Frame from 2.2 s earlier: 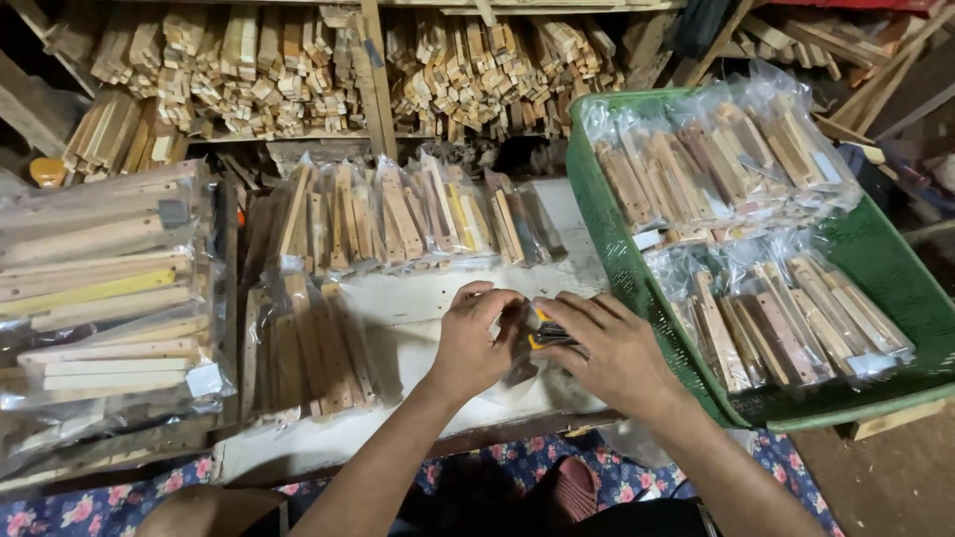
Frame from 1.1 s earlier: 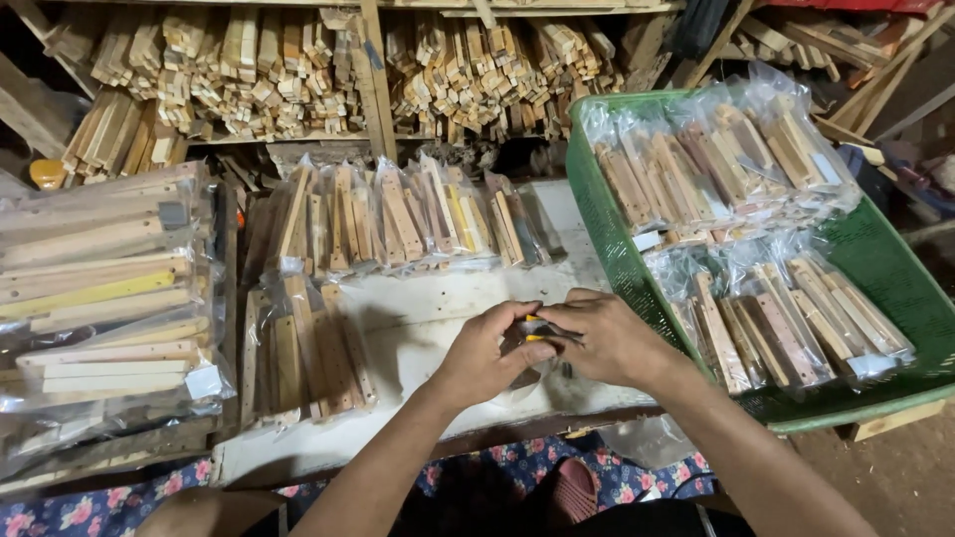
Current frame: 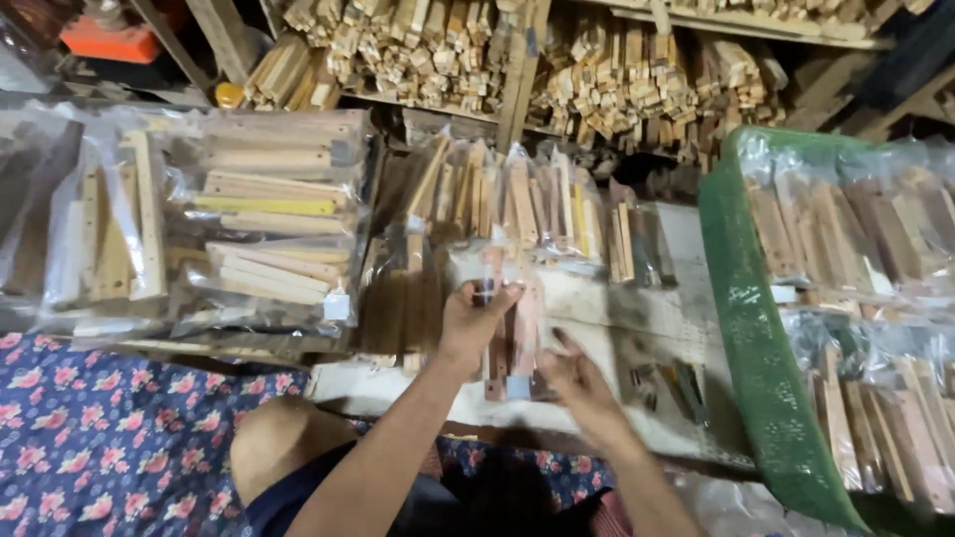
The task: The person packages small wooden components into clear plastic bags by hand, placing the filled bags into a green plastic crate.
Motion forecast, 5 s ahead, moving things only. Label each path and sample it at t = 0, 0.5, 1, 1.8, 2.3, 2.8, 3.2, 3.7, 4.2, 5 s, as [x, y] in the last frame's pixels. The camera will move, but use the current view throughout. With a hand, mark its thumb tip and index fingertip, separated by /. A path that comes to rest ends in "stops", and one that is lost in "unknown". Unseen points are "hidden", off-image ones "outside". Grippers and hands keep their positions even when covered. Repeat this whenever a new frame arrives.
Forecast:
clear bag of pinkish wooden sticks: [510, 328] [462, 160] [454, 182] stops
clear bag of pale wooden sticks: outside outside outside outside outside [734, 387] [627, 390] [643, 384] [653, 392] [663, 400]
left hand: [518, 287]/[489, 302] [450, 181]/[450, 188] [639, 220]/[634, 215] outside outside [658, 401]/[662, 379] [577, 384]/[581, 367] [585, 364]/[590, 359] [608, 350]/[619, 342] [617, 354]/[617, 347]
right hand: [545, 356]/[559, 327] [435, 196]/[451, 191] [638, 244]/[641, 229] [933, 268]/[948, 278] outside [688, 400]/[697, 420] [637, 373]/[636, 365] [690, 362]/[692, 361] [679, 374]/[682, 365] [701, 405]/[710, 333]

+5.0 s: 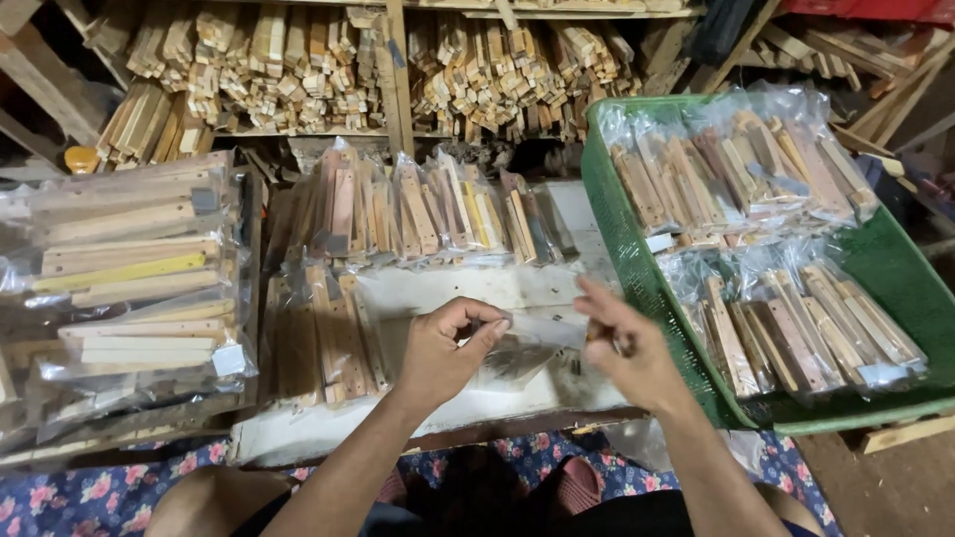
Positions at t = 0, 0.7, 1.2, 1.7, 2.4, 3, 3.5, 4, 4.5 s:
small stapler with yellow tips: [617, 354] [617, 354] [617, 354] [617, 354] [617, 354] [617, 354] [617, 354] [620, 341] [589, 328]
clear bag of pale wooden sticks: [519, 352] [524, 352] [539, 361] [537, 351] [538, 354] [527, 376] [532, 365] [523, 344] [535, 351]
left hand: [503, 324]/[502, 317] [521, 330]/[536, 333] [524, 327]/[539, 331] [541, 330]/[555, 336] [528, 313]/[542, 320] [540, 338]/[539, 306] [550, 337]/[543, 318] [526, 297]/[530, 299] [545, 311]/[551, 310]
right hand: [583, 349]/[583, 284] [547, 313]/[556, 298] [563, 327]/[550, 342] [564, 324]/[548, 320] [556, 337]/[545, 341] [528, 350]/[525, 326] [535, 317]/[545, 320] [590, 336]/[603, 335] [538, 340]/[564, 295]

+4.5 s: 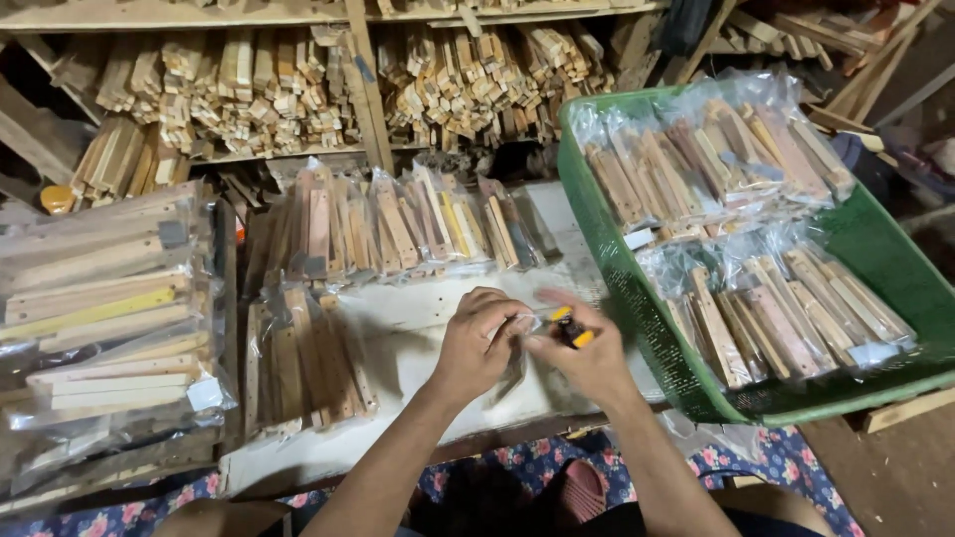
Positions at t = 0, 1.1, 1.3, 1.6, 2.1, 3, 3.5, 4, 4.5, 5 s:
small stapler with yellow tips: [571, 328] [547, 332] [546, 325] [540, 326] [580, 326] [600, 346] stops
clear bag of pale wooden sticks: [512, 358] [506, 365] [506, 365] [511, 367] [467, 349] [385, 198] [391, 207] stops
clear bag of tan wooden sticks: hidden [735, 151] [735, 151] [735, 151] [735, 151] [735, 151] [735, 151] [724, 138] [743, 94] [625, 260]
left hand: [523, 316]/[530, 314] [518, 319]/[526, 317] [524, 314]/[529, 305] [548, 351]/[535, 303] [492, 306]/[458, 305] [370, 187]/[362, 194] [460, 185]/[449, 187] [727, 149]/[707, 153] [778, 113]/[751, 101] [644, 304]/[627, 256]
right hand: [520, 346]/[544, 297] [525, 347]/[533, 309] [527, 343]/[530, 313] [534, 336]/[530, 321] [564, 329]/[583, 312] [408, 220]/[407, 215] [507, 167]/[500, 165] [741, 156]/[737, 153] [755, 166]/[766, 159] [676, 206]/[685, 216]

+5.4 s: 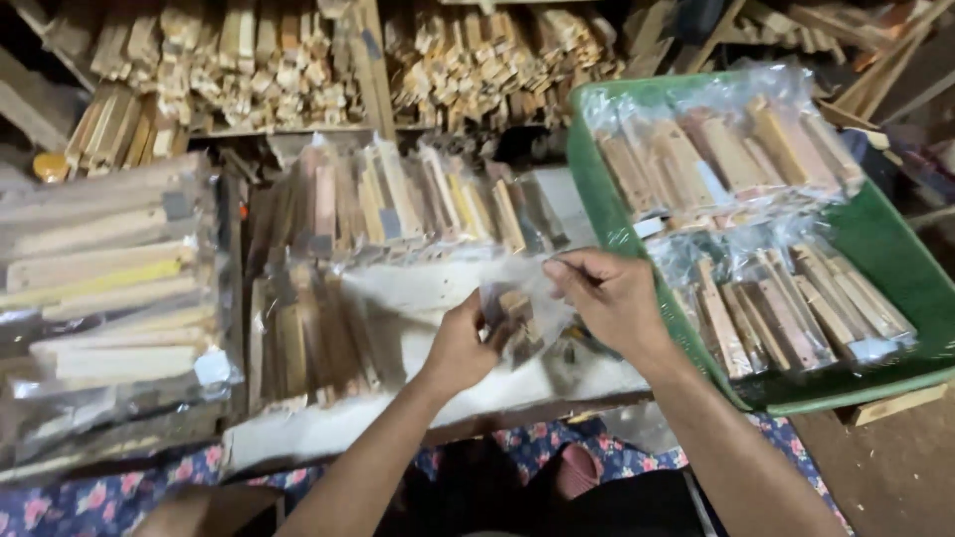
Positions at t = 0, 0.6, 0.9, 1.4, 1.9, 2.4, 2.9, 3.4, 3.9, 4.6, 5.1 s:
clear bag of tan wooden sticks: [519, 316] [504, 322] [506, 327] [500, 313] [505, 327] [516, 326] [520, 336] [502, 335] [496, 335] [484, 323] [476, 324]
left hand: [511, 326]/[507, 293] [482, 302]/[488, 288] [477, 307]/[489, 292] [511, 347]/[500, 325] [501, 342]/[495, 326] [503, 336]/[509, 307] [493, 314]/[495, 309] [478, 302]/[485, 308] [470, 299]/[475, 299] [464, 322]/[454, 275] [443, 286]/[459, 275]
right hand: [551, 263]/[549, 269] [485, 373]/[528, 320] [479, 377]/[534, 326] [483, 367]/[510, 342] [517, 359]/[536, 332] [529, 348]/[534, 331] [548, 325]/[553, 294] [536, 335]/[543, 286] [535, 308]/[532, 304] [530, 302]/[522, 298] [523, 294]/[513, 288]

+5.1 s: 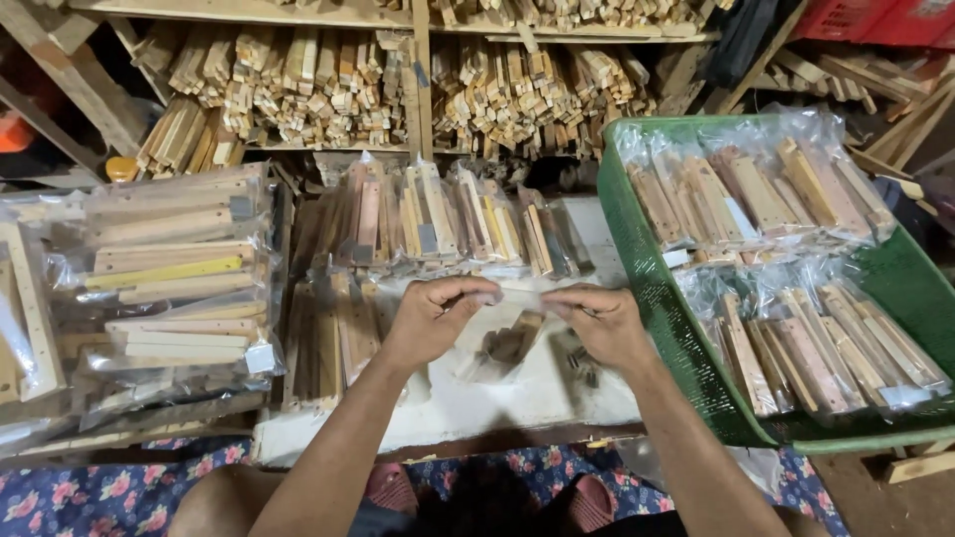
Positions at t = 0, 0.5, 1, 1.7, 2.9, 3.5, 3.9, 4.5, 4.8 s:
small stapler with yellow tips: [625, 362] [625, 362] [625, 362] [625, 362] [625, 362] [625, 362] [625, 362] [621, 334] [560, 316]
clear bag of tan wooden sticks: [507, 337] [507, 333] [504, 343] [524, 333] [494, 348] [508, 335] [512, 328] [510, 318] [521, 325]
left hand: [482, 297]/[498, 288] [499, 297]/[493, 281] [508, 311]/[516, 316] [535, 316]/[541, 304] [512, 311]/[518, 300] [525, 328]/[515, 305] [509, 306]/[516, 300] [516, 296]/[523, 293] [512, 305]/[529, 302]
right hand: [555, 312]/[546, 305] [557, 296]/[554, 267] [538, 305]/[527, 308] [545, 302]/[545, 288] [514, 319]/[524, 278] [515, 307]/[514, 310] [542, 305]/[541, 304] [613, 341]/[617, 322] [544, 337]/[546, 291]

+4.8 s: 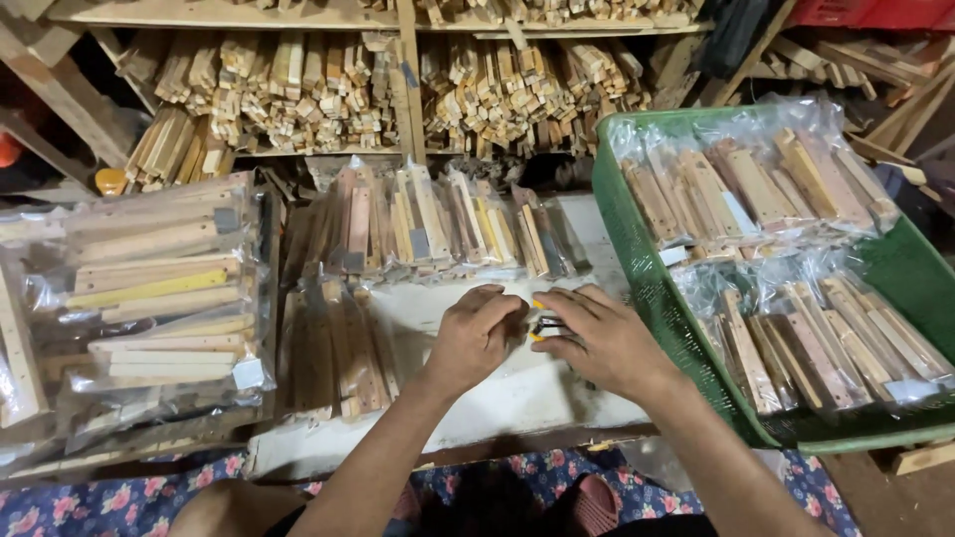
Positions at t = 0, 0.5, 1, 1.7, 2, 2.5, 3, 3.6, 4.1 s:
small stapler with yellow tips: [552, 324] [539, 329] [534, 320] [601, 353] [610, 363] stops
clear bag of tan wooden sticks: [515, 331] [511, 340] [514, 334] [484, 347] [483, 262] [464, 213] stops
clear bag of wooden sticks with blue label: [715, 195] [715, 195] [715, 195] [715, 195] [715, 195] [715, 195] [715, 195] [712, 192] [754, 188]
left hand: [505, 311]/[522, 308] [509, 313]/[524, 312] [537, 341]/[522, 297] [478, 297]/[470, 322] [482, 229]/[464, 247] [464, 225]/[459, 239] [602, 223]/[601, 207] [743, 184]/[695, 193] [727, 155]/[737, 162]
right hand: [538, 343]/[539, 296] [517, 349]/[526, 309] [527, 329]/[527, 308] [579, 353]/[593, 341] [486, 277]/[503, 270] [462, 246]/[468, 226] [688, 193]/[692, 189] [724, 231]/[729, 234] [819, 198]/[856, 164]

